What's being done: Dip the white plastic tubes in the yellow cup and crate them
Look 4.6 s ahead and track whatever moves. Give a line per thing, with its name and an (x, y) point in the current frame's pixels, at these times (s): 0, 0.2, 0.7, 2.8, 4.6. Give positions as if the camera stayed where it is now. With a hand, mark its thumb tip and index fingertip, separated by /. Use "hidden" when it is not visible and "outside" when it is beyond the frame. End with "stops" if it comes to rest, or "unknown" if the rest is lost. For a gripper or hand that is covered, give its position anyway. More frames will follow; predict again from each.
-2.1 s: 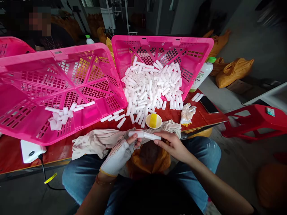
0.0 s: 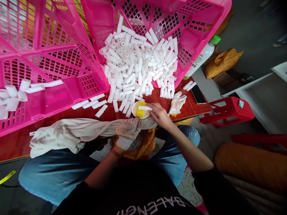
white plastic tube: (145, 108) (145, 109) (144, 110) (131, 125) hidden
right hand: (148, 111)/(144, 105) (148, 113)/(144, 108) (148, 112)/(143, 107) (143, 125)/(140, 123) (95, 116)/(94, 117)

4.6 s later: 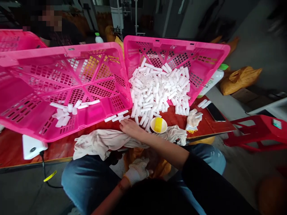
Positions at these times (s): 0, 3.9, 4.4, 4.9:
white plastic tube: hidden (155, 148) (156, 153) (157, 158)
left hand: (152, 172)/(151, 161) (151, 149)/(157, 142) unknown
right hand: (123, 127)/(121, 128) (168, 154)/(158, 146) (160, 168)/(144, 154) (168, 165)/(160, 156)

